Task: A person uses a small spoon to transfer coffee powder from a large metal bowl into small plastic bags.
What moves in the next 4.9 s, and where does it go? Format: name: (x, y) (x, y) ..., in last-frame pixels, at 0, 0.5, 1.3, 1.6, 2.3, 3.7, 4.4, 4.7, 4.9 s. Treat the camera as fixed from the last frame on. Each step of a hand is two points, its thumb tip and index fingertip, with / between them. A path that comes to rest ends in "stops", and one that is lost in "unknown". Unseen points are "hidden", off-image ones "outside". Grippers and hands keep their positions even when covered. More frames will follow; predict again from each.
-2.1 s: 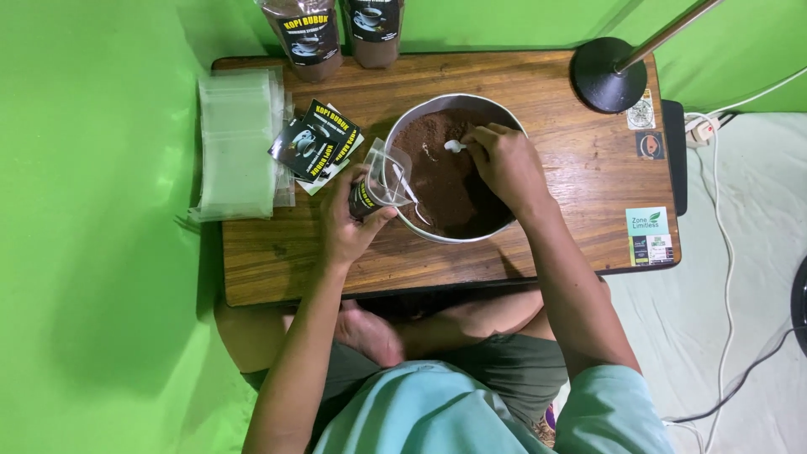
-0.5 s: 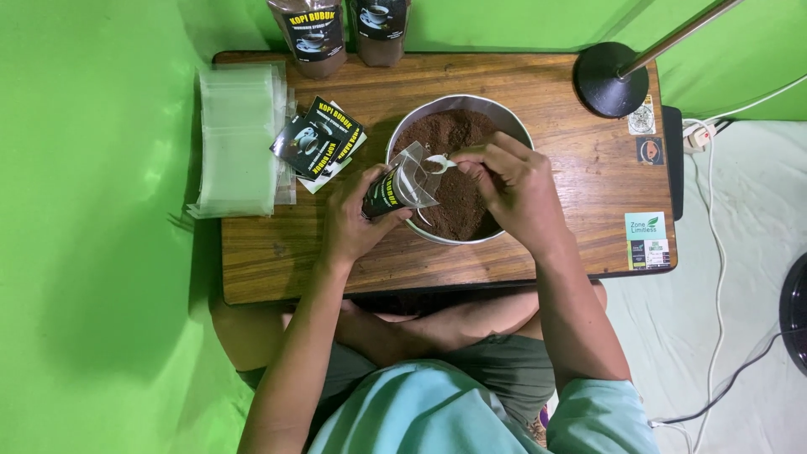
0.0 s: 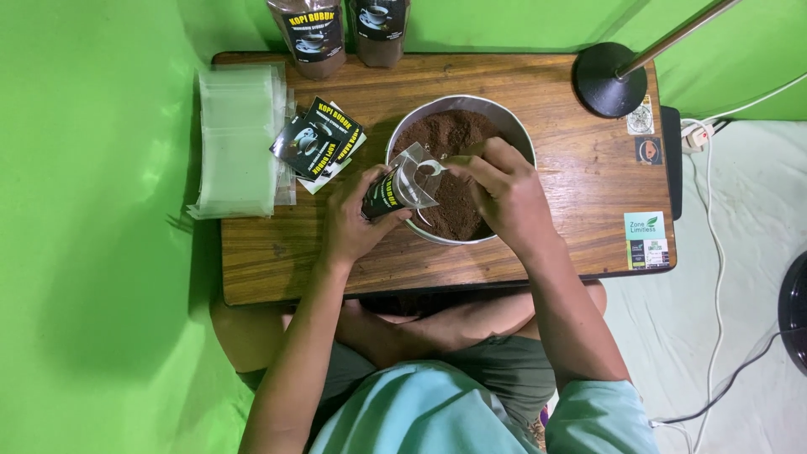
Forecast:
small white plastic spoon: (445, 168) (436, 176) (460, 168) (477, 152) (481, 155) (483, 142) (487, 146) (471, 158) (456, 164)
right hand: (463, 170)/(454, 169) (464, 178)/(443, 177) (475, 169)/(467, 167) (492, 157)/(484, 152) (493, 154)/(484, 153) (508, 148)/(490, 140) (501, 151)/(491, 145) (486, 159)/(475, 155) (477, 169)/(464, 165)

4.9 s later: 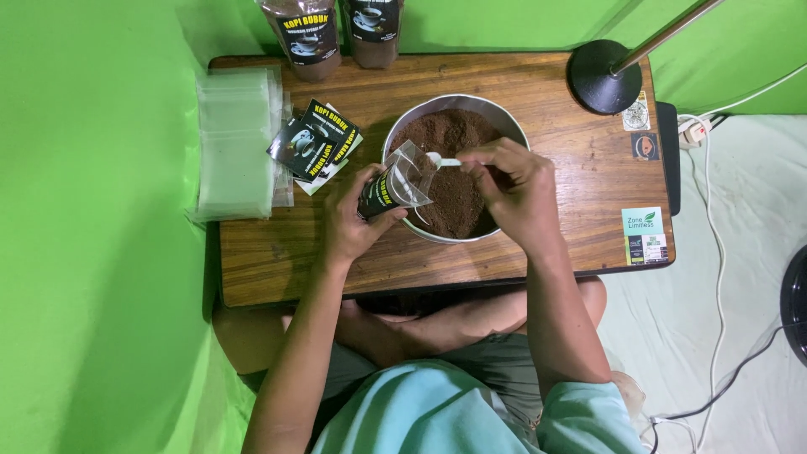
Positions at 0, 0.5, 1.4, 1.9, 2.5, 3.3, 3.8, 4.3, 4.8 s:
small white plastic spoon: (453, 161) (454, 161) (448, 165) (454, 161) (472, 148) (482, 143) (459, 154) (457, 164) (497, 137)
right hand: (474, 166)/(460, 162) (474, 164)/(464, 162) (470, 167)/(457, 166) (477, 160)/(464, 160) (491, 151)/(478, 149) (497, 146)/(490, 142) (479, 158)/(467, 154) (470, 166)/(468, 164) (511, 138)/(505, 136)

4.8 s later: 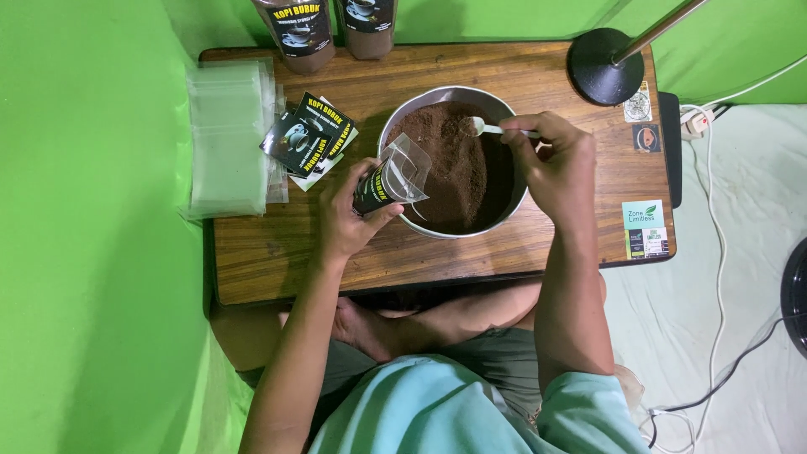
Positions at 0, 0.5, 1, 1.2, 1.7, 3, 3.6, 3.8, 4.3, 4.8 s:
small white plastic spoon: (496, 130) (450, 156) (455, 151) (448, 154) (462, 151) (453, 162) (452, 163) (454, 160) (455, 148) hidden
open clear plastic pouch with black label: (388, 178) (389, 180) (390, 178) (389, 178) (340, 177) (323, 197) (322, 193) (320, 189) (345, 189) (350, 208)
left hand: (406, 204)/(382, 168) (405, 206)/(381, 168) (405, 205)/(380, 168) (407, 204)/(380, 166) (352, 193)/(361, 169) (371, 206)/(342, 187) (382, 203)/(336, 164) (370, 192)/(321, 157) (376, 212)/(359, 184) (382, 210)/(373, 197)
right hand: (510, 131)/(503, 129) (472, 159)/(458, 156) (483, 152)/(466, 151) (478, 158)/(459, 159) (476, 155)/(466, 151) (469, 167)/(460, 164) (468, 169)/(459, 165) (467, 164)/(462, 162) (479, 143)/(475, 137) (391, 186)/(383, 200)

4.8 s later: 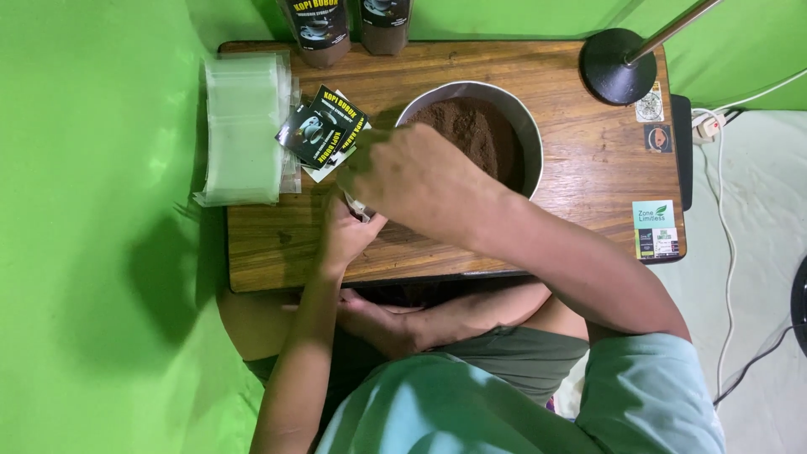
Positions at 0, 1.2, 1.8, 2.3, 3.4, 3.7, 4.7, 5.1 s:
small white plastic spoon: hidden hidden hidden hidden hidden (391, 199) (487, 144) (464, 161)
open clear plastic pouch with black label: (357, 202) (365, 196) (364, 205) (367, 200) (369, 201) (374, 200) (372, 176) (393, 173)
left hand: (389, 204)/(380, 191) (390, 201)/(376, 181) (386, 212)/(376, 169) (387, 207)/(374, 160) (395, 210)/(378, 168) (395, 207)/(383, 169) (395, 200)/(367, 159) (392, 194)/(381, 153)
right hand: (401, 176)/(392, 190) (390, 172)/(399, 180) (391, 180)/(402, 191) (381, 187)/(399, 181) (388, 198)/(410, 199) (404, 181)/(421, 183) (513, 144)/(497, 141) (481, 165)/(477, 158)

